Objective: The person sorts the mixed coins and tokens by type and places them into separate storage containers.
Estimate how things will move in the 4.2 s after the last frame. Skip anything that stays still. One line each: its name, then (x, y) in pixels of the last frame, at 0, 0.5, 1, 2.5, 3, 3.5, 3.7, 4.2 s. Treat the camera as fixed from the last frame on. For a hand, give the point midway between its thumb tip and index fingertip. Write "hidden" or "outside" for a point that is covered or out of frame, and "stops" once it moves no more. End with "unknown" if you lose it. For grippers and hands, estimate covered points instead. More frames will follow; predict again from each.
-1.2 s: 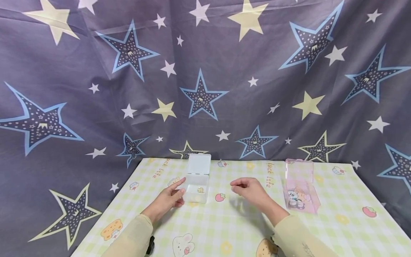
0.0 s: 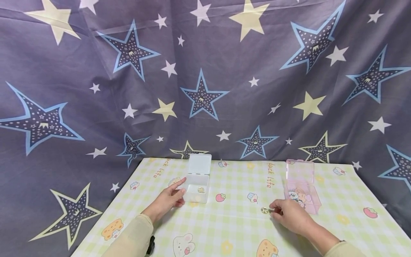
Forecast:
small gold coin: (272, 211) (271, 212) (272, 213) (269, 212) (252, 198) (224, 186) (217, 186) (208, 187)
right hand: (264, 211) (265, 214) (266, 213) (264, 212) (247, 195) (222, 183) (214, 183) (205, 185)

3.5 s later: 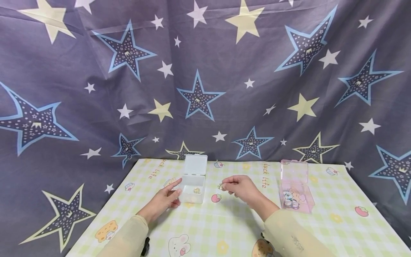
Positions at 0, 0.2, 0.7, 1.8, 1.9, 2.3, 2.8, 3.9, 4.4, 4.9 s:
small gold coin: (220, 186) (213, 187) (204, 187) hidden hidden hidden hidden hidden hidden hidden
right hand: (218, 184) (210, 184) (201, 185) (202, 189) (207, 189) (246, 186) (252, 200) (253, 210) stops

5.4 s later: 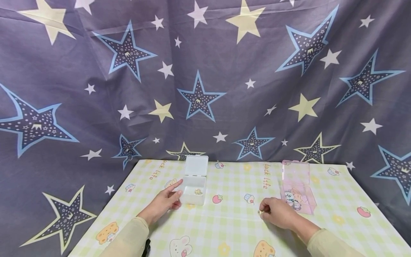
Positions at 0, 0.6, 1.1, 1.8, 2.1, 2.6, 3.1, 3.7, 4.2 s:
small gold coin: (260, 212) (260, 212) (260, 212) (256, 214) (238, 206) (211, 194) (202, 191) (200, 191) hidden
right hand: (255, 213) (256, 213) (256, 212) (250, 212) (233, 203) (206, 191) (198, 189) (195, 188) (203, 191)

